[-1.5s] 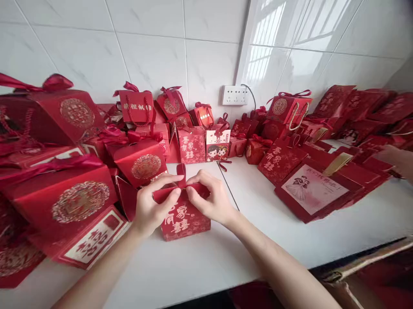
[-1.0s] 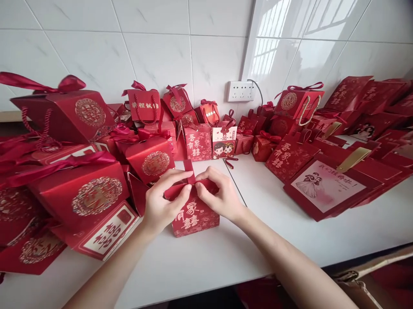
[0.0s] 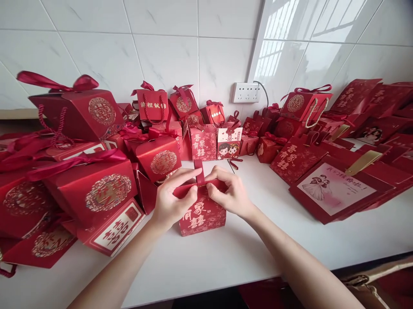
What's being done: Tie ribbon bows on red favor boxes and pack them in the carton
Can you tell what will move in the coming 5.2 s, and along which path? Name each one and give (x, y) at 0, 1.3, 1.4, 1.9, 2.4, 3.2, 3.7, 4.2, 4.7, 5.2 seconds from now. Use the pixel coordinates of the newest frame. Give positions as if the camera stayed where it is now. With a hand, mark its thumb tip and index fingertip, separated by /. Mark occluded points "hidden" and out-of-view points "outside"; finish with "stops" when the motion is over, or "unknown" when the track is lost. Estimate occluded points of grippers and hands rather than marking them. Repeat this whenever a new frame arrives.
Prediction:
red floral triangular favor box: (201, 209) (202, 209) (202, 209) (201, 210) (201, 208) (215, 170) (211, 169) (214, 169) (214, 186) (211, 189)
left hand: (197, 183)/(202, 170) (198, 183)/(202, 167) (198, 183)/(202, 167) (198, 182)/(203, 168) (198, 183)/(203, 168) (204, 190)/(193, 162) (202, 191)/(184, 160) (191, 172)/(198, 167) (197, 184)/(193, 172) (203, 192)/(188, 174)
right hand: (209, 184)/(204, 187) (207, 183)/(205, 188) (208, 184)/(205, 188) (206, 183)/(205, 189) (206, 183)/(204, 188) (244, 151)/(244, 154) (226, 161)/(225, 160) (226, 154)/(221, 162) (229, 162)/(224, 168) (227, 162)/(225, 159)

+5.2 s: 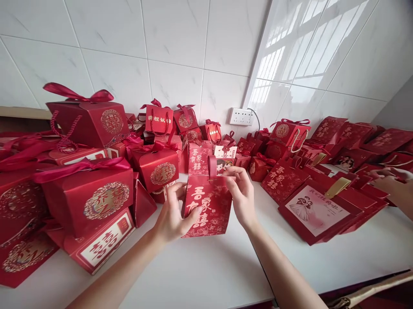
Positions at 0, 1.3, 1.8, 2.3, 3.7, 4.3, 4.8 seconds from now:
red floral triangular favor box: (208, 204) (238, 202) (207, 186) hidden outside hidden hidden
left hand: (199, 207)/(187, 188) (210, 224)/(211, 198) (187, 181)/(194, 181) (204, 202)/(209, 198) unknown
right hand: (224, 179)/(223, 176) (242, 176)/(232, 183) (233, 171)/(227, 177) unknown

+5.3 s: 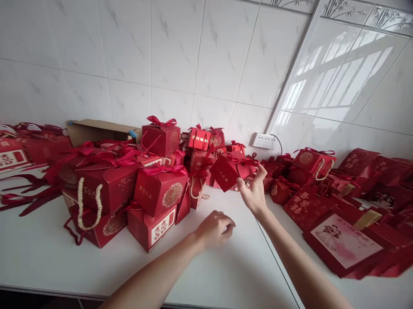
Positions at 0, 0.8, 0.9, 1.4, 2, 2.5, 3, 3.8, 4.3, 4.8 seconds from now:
red square favor box with ribbon: (231, 171) (236, 204) (236, 204) (235, 206) (245, 211) (254, 211) (262, 219) (236, 233) (241, 236) (242, 239)
left hand: (231, 227)/(236, 230) (210, 191)/(214, 188) (211, 192)/(216, 194) (227, 202)/(221, 208) (207, 190)/(207, 193) (207, 167)/(205, 172) (255, 141)/(259, 145) (236, 213)/(239, 219) (240, 209)/(238, 213) (240, 218)/(238, 218)
right hand: (235, 178)/(252, 163) (253, 194)/(250, 190) (260, 191)/(253, 191) (246, 197)/(251, 208) (270, 192)/(270, 195) (308, 177)/(298, 185) (311, 133)/(269, 152) (244, 215)/(246, 224) (250, 217)/(251, 221) (250, 220)/(249, 222)

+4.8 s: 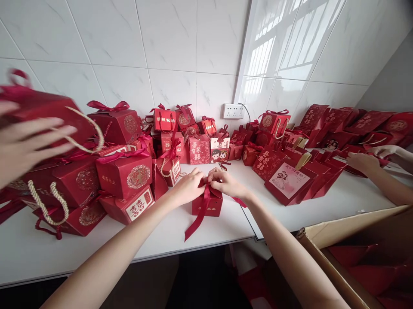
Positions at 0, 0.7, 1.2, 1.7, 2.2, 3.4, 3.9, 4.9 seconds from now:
left hand: (206, 185)/(204, 185) (202, 186)/(204, 186) (176, 147)/(183, 156) (176, 134)/(184, 145) (173, 123)/(175, 140) (202, 116)/(198, 107) (216, 124)/(216, 123) (206, 115)/(204, 126)
right hand: (212, 184)/(211, 186) (211, 183)/(215, 184) (219, 177)/(223, 182) (237, 143)/(230, 147) (237, 120)/(232, 123) (207, 125)/(211, 131) (206, 123)/(214, 130) (206, 143)/(207, 148)

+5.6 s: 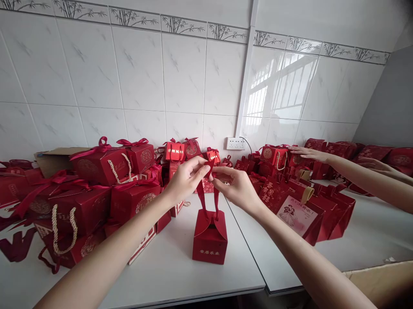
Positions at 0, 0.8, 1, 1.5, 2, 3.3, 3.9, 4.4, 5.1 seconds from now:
red square favor box with ribbon: (210, 238) (211, 236) (211, 235) (211, 235) (212, 235) (211, 244) (212, 245) (206, 260) (203, 266)
left hand: (212, 166)/(210, 172) (176, 191)/(174, 194) (167, 214)/(167, 217) (161, 225)/(158, 229) (181, 218)/(181, 215) (196, 235)/(185, 245) (194, 238)/(184, 248) (184, 251)/(170, 264) (188, 267)/(180, 277)
right hand: (211, 178)/(208, 173) (254, 198)/(254, 191) (264, 214)/(259, 206) (274, 230)/(266, 224) (254, 231)/(255, 229) (229, 232)/(235, 241) (232, 237)/(240, 245) (231, 251)/(240, 257) (219, 263)/(229, 269)

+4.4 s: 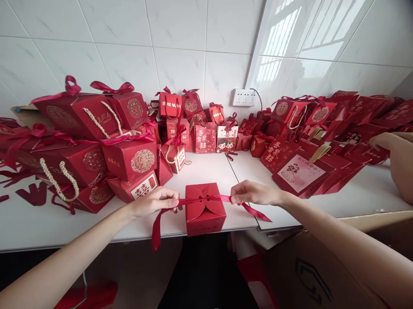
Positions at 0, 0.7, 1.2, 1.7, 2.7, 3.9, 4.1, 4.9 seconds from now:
left hand: (183, 201)/(171, 211) (188, 213)/(181, 220) (180, 202)/(172, 209) (185, 202)/(186, 198) (184, 204)/(186, 202) (200, 186)/(206, 193) (205, 179)/(205, 183) (198, 195)/(200, 201)
right hand: (229, 202)/(237, 206) (217, 211)/(226, 215) (211, 200)/(213, 203) (202, 191)/(193, 196) (199, 196)/(196, 194) (199, 197)/(201, 190) (202, 196)/(211, 186) (202, 194)/(211, 191)

